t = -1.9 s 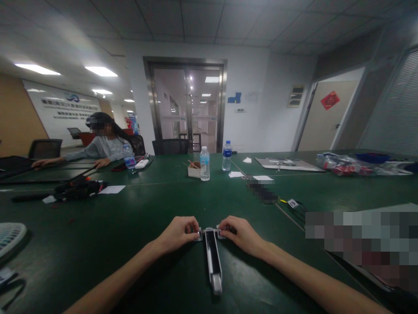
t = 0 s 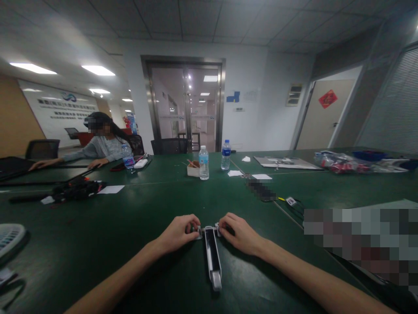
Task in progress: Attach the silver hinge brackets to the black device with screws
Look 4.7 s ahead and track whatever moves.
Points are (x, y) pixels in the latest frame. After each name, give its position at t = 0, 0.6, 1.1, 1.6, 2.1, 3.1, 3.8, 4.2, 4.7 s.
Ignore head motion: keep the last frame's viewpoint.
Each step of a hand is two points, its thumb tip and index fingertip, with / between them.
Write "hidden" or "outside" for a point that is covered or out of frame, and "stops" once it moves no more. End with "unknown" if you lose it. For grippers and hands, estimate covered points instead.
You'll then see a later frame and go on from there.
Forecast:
silver hinge bracket: (198, 233) (198, 232) (197, 232) (198, 232) (198, 233) (197, 235) (196, 230) (218, 188) hidden
left hand: (199, 234)/(200, 229) (201, 232)/(202, 226) (201, 234)/(201, 226) (201, 234)/(202, 228) (200, 233)/(202, 229) (199, 234)/(201, 230) (188, 223)/(189, 223) stops
right hand: (222, 230)/(220, 230) (223, 232)/(219, 228) (223, 233)/(218, 229) (223, 232)/(218, 230) (224, 232)/(220, 230) (221, 231)/(217, 230) (204, 238)/(197, 228) (223, 191)/(219, 188) (225, 182)/(225, 181)

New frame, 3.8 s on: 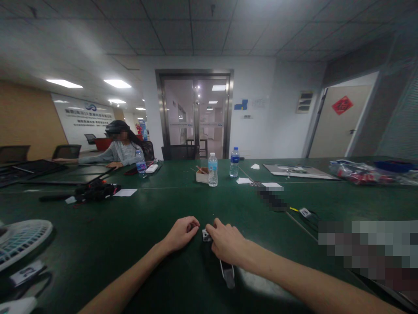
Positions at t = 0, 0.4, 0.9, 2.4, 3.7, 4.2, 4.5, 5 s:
silver hinge bracket: (206, 235) (228, 194) hidden hidden hidden (233, 188) stops
right hand: (215, 244)/(207, 233) (233, 197)/(228, 194) (235, 188)/(234, 188) (236, 189)/(234, 188) (236, 189)/(234, 187) (237, 191)/(235, 188) (234, 187)/(241, 180) (235, 188)/(249, 186)

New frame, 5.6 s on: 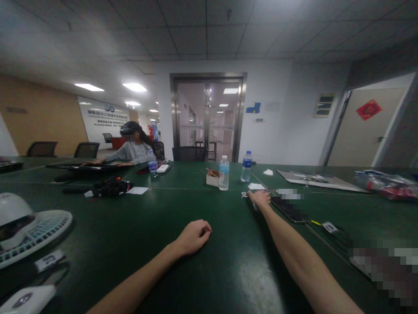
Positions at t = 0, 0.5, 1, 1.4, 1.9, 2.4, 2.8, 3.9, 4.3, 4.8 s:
black device with silver frame: hidden hidden (254, 203) (255, 201) (253, 199) (252, 196) stops
right hand: (249, 191)/(263, 192) (251, 190)/(263, 192) (254, 192)/(259, 194) (260, 198)/(261, 197) (243, 196)/(241, 192) (252, 199)/(255, 195) (253, 199)/(256, 197) (249, 197)/(254, 198) (254, 197)/(257, 192) (256, 198)/(253, 194)

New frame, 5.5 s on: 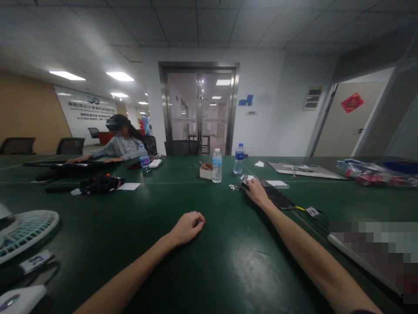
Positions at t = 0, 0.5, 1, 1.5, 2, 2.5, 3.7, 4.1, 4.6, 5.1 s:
black device with silver frame: (246, 187) (245, 186) (246, 185) (249, 187) (251, 189) (252, 190) (228, 215) (217, 254) (218, 254) (223, 261)
silver hinge bracket: (233, 187) (233, 187) (233, 187) (233, 187) (233, 187) (233, 187) (233, 187) (229, 192) (223, 200) (215, 210)
silver hinge bracket: hidden hidden hidden hidden (239, 188) (239, 188) (239, 188) (236, 193) (231, 199) (225, 208)
left hand: (202, 224)/(205, 225) (203, 223)/(204, 225) (203, 223)/(205, 225) (203, 224)/(205, 225) (203, 224)/(205, 225) (202, 224)/(205, 225) (207, 226)/(206, 222) (206, 230)/(210, 231) (208, 233)/(212, 231) (215, 239)/(219, 236)
right hand: (249, 190)/(247, 186) (249, 190)/(246, 185) (247, 189)/(246, 184) (249, 183)/(248, 189) (252, 182)/(250, 191) (254, 183)/(252, 193) (228, 218)/(231, 213) (227, 193)/(232, 195) (226, 189)/(227, 186) (223, 196)/(222, 187)

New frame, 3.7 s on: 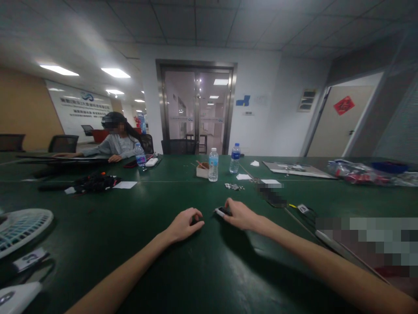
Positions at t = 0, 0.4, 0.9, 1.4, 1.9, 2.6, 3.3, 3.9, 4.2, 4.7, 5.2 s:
black device with silver frame: (223, 213) (212, 250) (213, 250) (218, 256) (219, 260) stops
silver hinge bracket: (228, 186) (224, 191) (218, 198) (211, 208) stops
silver hinge bracket: (235, 188) (232, 192) (227, 198) (220, 206) stops
left hand: (203, 223)/(202, 219) (202, 227)/(206, 228) (204, 229)/(207, 228) (210, 235)/(214, 233) stops
right hand: (223, 215)/(226, 211) (223, 191)/(227, 193) (222, 187)/(223, 185) (219, 195)/(218, 186) (220, 194)/(219, 189) (231, 208)/(229, 209) (231, 230)/(227, 231) (232, 233)/(228, 233) (232, 234)/(229, 234) (226, 236)/(222, 233) (237, 211)/(235, 209)

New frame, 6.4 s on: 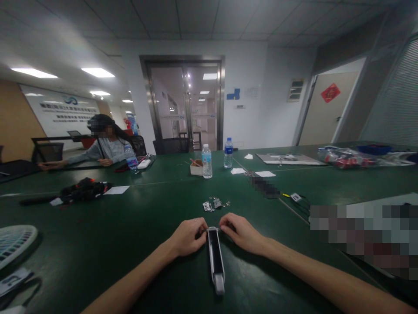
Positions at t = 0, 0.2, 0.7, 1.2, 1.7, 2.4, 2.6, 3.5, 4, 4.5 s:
small metal screw: (228, 204) (228, 204) (228, 204) (228, 204) (227, 204) (227, 203) (227, 204) (227, 205) (224, 224) (223, 230)
right hand: (222, 226)/(221, 228) (223, 226)/(222, 228) (222, 232)/(221, 230) (227, 223)/(221, 217) (232, 205)/(229, 204) (230, 205)/(229, 207) (230, 206)/(230, 207) (229, 206)/(230, 207) (226, 223)/(225, 226) (224, 232)/(224, 232)

